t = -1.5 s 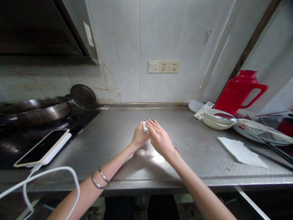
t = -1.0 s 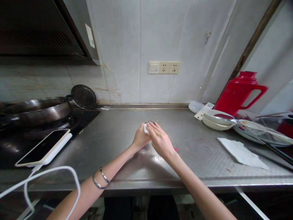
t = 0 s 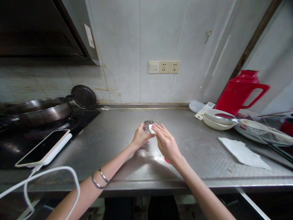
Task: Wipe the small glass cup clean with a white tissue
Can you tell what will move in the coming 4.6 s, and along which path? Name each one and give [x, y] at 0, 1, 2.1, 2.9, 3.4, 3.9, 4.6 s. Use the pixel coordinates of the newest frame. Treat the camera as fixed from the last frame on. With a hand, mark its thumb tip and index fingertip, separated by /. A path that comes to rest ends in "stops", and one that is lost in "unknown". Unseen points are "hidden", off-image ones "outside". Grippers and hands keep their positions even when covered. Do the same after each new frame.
folded white tissue: [151, 129] [149, 130] [152, 117] stops
left hand: [156, 134]/[150, 126] [155, 134]/[151, 126] [155, 130]/[148, 124] [156, 136]/[147, 117] [156, 137]/[150, 120] stops
right hand: [159, 135]/[149, 128] [156, 138]/[146, 130] [155, 119]/[150, 117] [152, 122]/[149, 117] [154, 119]/[149, 122] [154, 119]/[149, 119] [155, 121]/[150, 120]

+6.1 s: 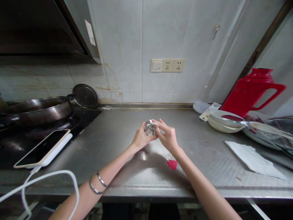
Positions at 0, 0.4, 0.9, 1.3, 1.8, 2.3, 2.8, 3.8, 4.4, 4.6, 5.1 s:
small glass cup: [150, 128] [146, 125] [148, 128] [148, 127] [150, 129] [150, 128] [152, 131] [151, 131] [151, 129] [155, 133] [151, 132]
folded white tissue: [153, 122] [150, 128] [146, 128] [147, 135] [163, 124] [152, 121] [155, 122] [151, 126] [153, 125] [156, 125] [150, 131]
left hand: [159, 135]/[152, 125] [154, 131]/[147, 124] [153, 134]/[149, 127] [153, 134]/[148, 126] [159, 138]/[149, 123] [159, 136]/[151, 121] [157, 146]/[152, 120] [159, 141]/[152, 125] [159, 140]/[150, 123] [161, 144]/[156, 126] [158, 138]/[156, 131]
right hand: [157, 127]/[150, 123] [154, 134]/[148, 129] [150, 134]/[143, 131] [151, 137]/[144, 135] [167, 119]/[165, 129] [151, 133]/[150, 121] [157, 122]/[151, 125] [156, 129]/[150, 131] [157, 128]/[151, 129] [157, 126]/[152, 128] [152, 133]/[146, 133]

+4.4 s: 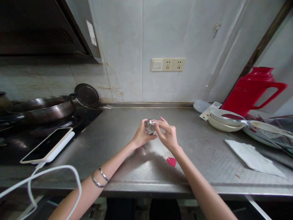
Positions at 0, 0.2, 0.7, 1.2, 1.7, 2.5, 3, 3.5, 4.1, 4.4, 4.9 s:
folded white tissue: [152, 123] [155, 122] [149, 129] [150, 128] [151, 130] [155, 124] [152, 121] [154, 121] [157, 120] [153, 119] [156, 122]
left hand: [158, 137]/[150, 121] [160, 142]/[155, 124] [157, 136]/[156, 129] [159, 138]/[152, 125] [159, 139]/[152, 125] [158, 130]/[148, 122] [159, 135]/[151, 123] [158, 137]/[151, 124] [160, 140]/[153, 121] [159, 137]/[150, 118] [157, 143]/[151, 118]
right hand: [156, 125]/[150, 126] [156, 124]/[151, 125] [151, 130]/[146, 131] [153, 129]/[147, 128] [153, 129]/[148, 132] [156, 125]/[151, 127] [156, 126]/[150, 123] [157, 124]/[152, 125] [158, 121]/[155, 124] [153, 129]/[151, 120] [153, 126]/[151, 125]

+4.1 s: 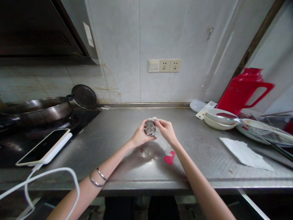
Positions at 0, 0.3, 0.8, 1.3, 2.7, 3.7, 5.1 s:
left hand: [157, 139]/[150, 121] [156, 136]/[147, 118] [154, 142]/[148, 117] [155, 141]/[151, 122] [152, 140]/[147, 124] [151, 141]/[148, 124] [153, 142]/[151, 123]
right hand: [155, 120]/[152, 123] [150, 129]/[148, 120] [150, 126]/[148, 124] [156, 121]/[153, 125] [156, 121]/[153, 125] [156, 121]/[153, 126] [153, 124]/[149, 125]

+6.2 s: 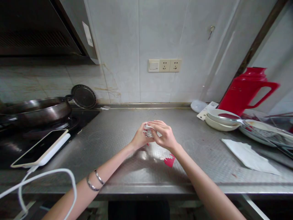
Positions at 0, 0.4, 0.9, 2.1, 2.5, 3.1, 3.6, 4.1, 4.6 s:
folded white tissue: [148, 126] [160, 117] [153, 122] [149, 124] [157, 119] [152, 118] [151, 120] [152, 121] [153, 119]
left hand: [157, 139]/[152, 124] [157, 137]/[150, 123] [155, 132]/[149, 123] [155, 132]/[148, 125] [156, 137]/[149, 123] [155, 134]/[141, 118] [156, 141]/[150, 122] stops
right hand: [152, 130]/[145, 128] [163, 119]/[157, 119] [156, 125]/[150, 122] [154, 129]/[147, 124] [159, 121]/[155, 119] [150, 127]/[149, 120] [153, 121]/[149, 124] [154, 123]/[150, 125] [157, 121]/[152, 122]

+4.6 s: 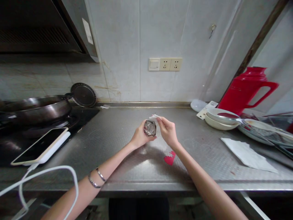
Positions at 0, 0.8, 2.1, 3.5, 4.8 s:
small glass cup: [150, 128] [151, 129] [146, 124] [150, 128] [150, 130]
left hand: [156, 138]/[150, 123] [158, 138]/[152, 126] [153, 127]/[151, 124] [158, 135]/[150, 126] [158, 139]/[150, 123]
right hand: [158, 120]/[153, 120] [155, 122]/[150, 122] [156, 124]/[150, 121] [160, 117]/[156, 121] [155, 120]/[154, 128]

